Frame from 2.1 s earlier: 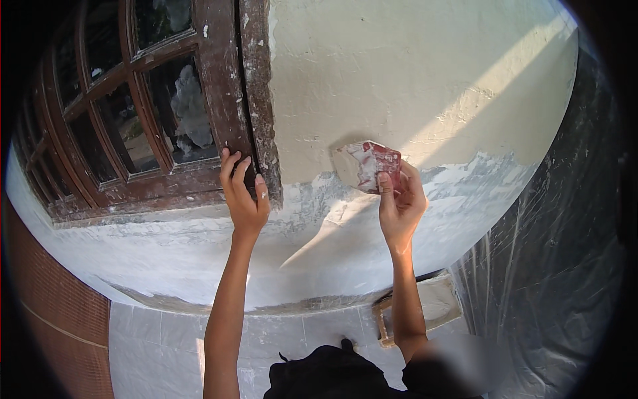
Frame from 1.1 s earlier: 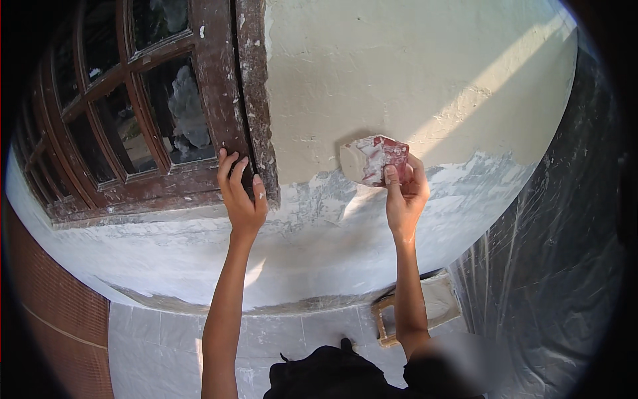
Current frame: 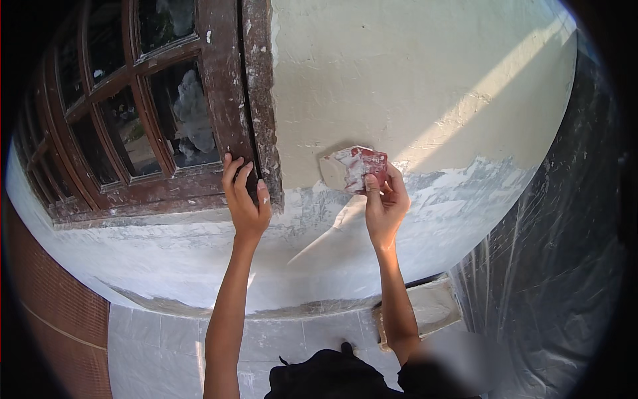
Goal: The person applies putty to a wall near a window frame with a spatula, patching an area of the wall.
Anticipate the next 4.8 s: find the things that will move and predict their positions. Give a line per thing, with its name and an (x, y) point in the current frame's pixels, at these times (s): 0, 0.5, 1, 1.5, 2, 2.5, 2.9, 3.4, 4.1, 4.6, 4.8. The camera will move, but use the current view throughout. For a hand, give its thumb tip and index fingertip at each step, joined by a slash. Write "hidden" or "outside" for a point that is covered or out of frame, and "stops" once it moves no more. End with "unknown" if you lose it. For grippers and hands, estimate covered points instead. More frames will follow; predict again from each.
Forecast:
red putty-covered spatula: (354, 169) (354, 151) (363, 179) (351, 169) (363, 142) (360, 155) (409, 166) (465, 281) (469, 316) (437, 318) (434, 317)
right hand: (370, 173)/(377, 159) (371, 158)/(377, 145) (369, 189)/(378, 181) (365, 177)/(372, 162) (380, 144)/(385, 129) (377, 154)/(378, 137) (424, 175)/(427, 160) (477, 283)/(476, 272) (473, 316)/(474, 309) (441, 318)/(439, 313) (438, 317)/(436, 313)

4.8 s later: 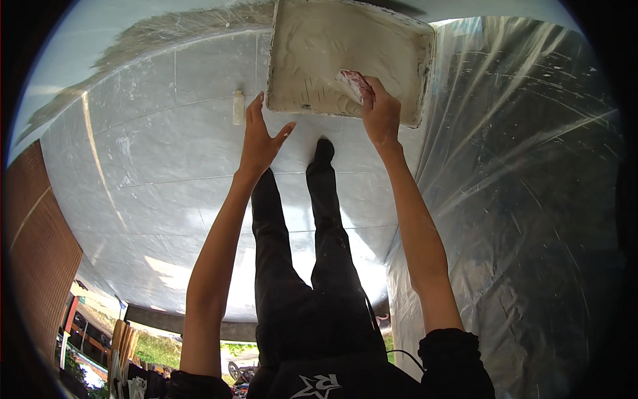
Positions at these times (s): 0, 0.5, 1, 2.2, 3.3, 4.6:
red putty-covered spatula: (355, 87) (344, 96) (340, 100) (115, 85) hidden hidden
left hand: (293, 123)/(263, 95) (297, 116)/(264, 83) (295, 115)/(263, 84) (144, 164)/(127, 144) unknown
right hand: (364, 91)/(364, 80) (358, 96)/(351, 87) (354, 101)/(347, 92) (104, 45)/(130, 4) unknown

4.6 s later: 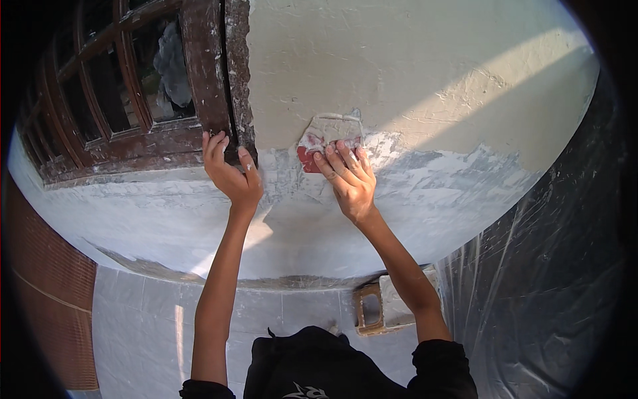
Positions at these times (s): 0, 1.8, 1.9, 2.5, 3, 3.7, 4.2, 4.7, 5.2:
red putty-covered spatula: (328, 142) (364, 133) (356, 132) (405, 125) (379, 128) (397, 125) (353, 133) (403, 125) (399, 134)
left hand: (242, 150)/(222, 136) (238, 136)/(223, 122) (238, 137)/(223, 122) (237, 137)/(223, 123) (238, 139)/(223, 124) (239, 140)/(227, 123) (242, 140)/(230, 122) stops
right hand: (329, 170)/(317, 155) (381, 140)/(387, 126) (377, 140)/(383, 126) (418, 136)/(420, 124) (391, 140)/(396, 126) (400, 137)/(406, 123) (374, 143)/(381, 129) (414, 138)/(420, 126) (403, 145)/(409, 131)

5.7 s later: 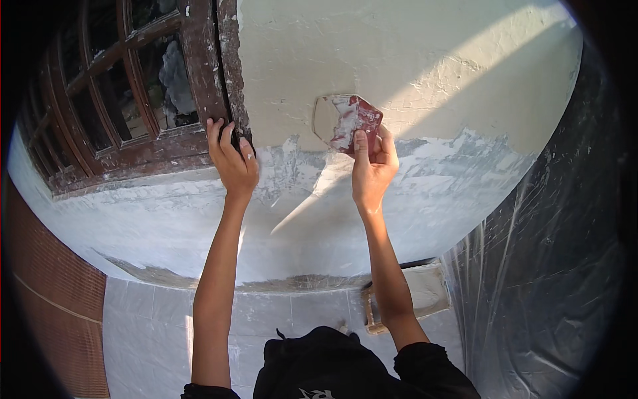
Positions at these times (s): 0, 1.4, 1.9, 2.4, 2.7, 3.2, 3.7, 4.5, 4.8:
red putty-covered spatula: (348, 124) (400, 126) (369, 125) (358, 127) (361, 137) (358, 139) (384, 144) (358, 123) (340, 124)
right hand: (365, 135)/(373, 120) (407, 136)/(414, 127) (384, 137)/(391, 125) (375, 138)/(383, 126) (377, 146)/(384, 134) (374, 149)/(381, 138) (390, 153)/(397, 145) (368, 133)/(374, 121) (355, 133)/(362, 119)

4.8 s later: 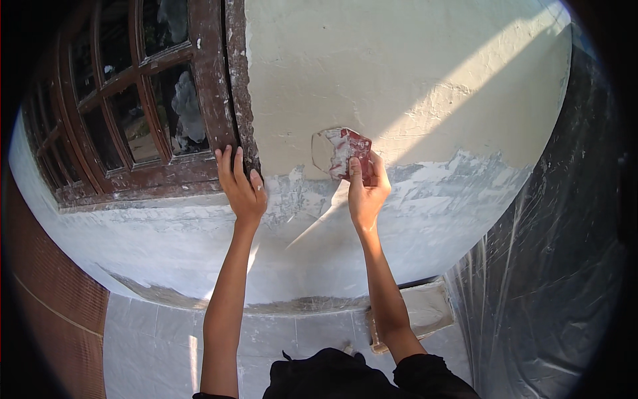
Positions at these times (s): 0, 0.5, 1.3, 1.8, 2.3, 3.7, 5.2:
red putty-covered spatula: (342, 154) (357, 155) (354, 155) (358, 139) (372, 145) (364, 146) (377, 157)
right hand: (356, 162)/(363, 148) (369, 163)/(374, 151) (367, 162)/(374, 148) (371, 149)/(378, 136) (385, 151)/(390, 138) (380, 154)/(385, 141) (390, 166)/(395, 155)

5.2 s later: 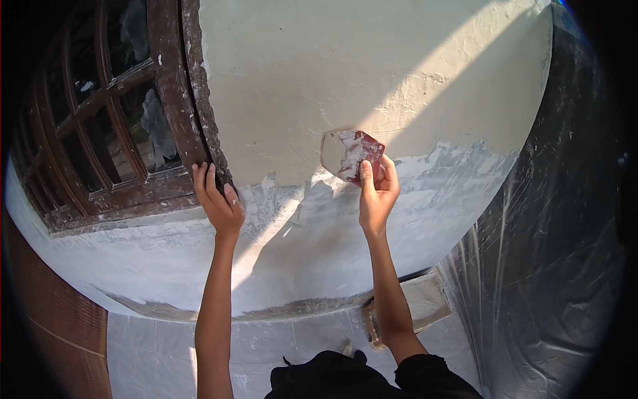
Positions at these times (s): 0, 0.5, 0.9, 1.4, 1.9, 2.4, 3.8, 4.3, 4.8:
red putty-covered spatula: (352, 156) (385, 146) (369, 140) (374, 145) (342, 176) (351, 158) (376, 144) (369, 173) (354, 185)
right hand: (366, 164)/(370, 152) (394, 155)/(398, 145) (382, 148)/(389, 137) (389, 155)/(395, 146) (355, 184)/(359, 171) (365, 164)/(369, 151) (389, 152)/(392, 141) (377, 183)/(381, 172) (365, 194)/(370, 183)

